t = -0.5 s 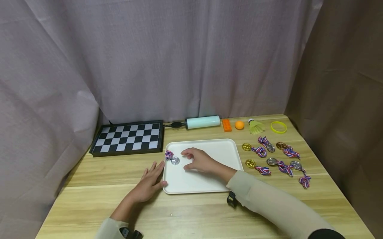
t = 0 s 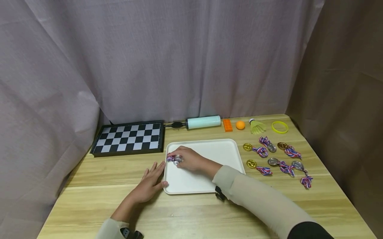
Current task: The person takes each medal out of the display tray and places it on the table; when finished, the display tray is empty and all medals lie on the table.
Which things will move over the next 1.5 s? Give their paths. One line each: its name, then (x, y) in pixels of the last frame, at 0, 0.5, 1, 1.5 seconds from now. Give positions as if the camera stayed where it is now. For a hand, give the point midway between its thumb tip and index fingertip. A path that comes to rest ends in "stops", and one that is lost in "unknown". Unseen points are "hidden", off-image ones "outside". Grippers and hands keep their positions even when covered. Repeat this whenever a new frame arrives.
silver medal with striped ribbon: (176, 159) (183, 163) (203, 165) (235, 167)
right hand: (179, 160) (189, 165) (208, 167) (240, 169)

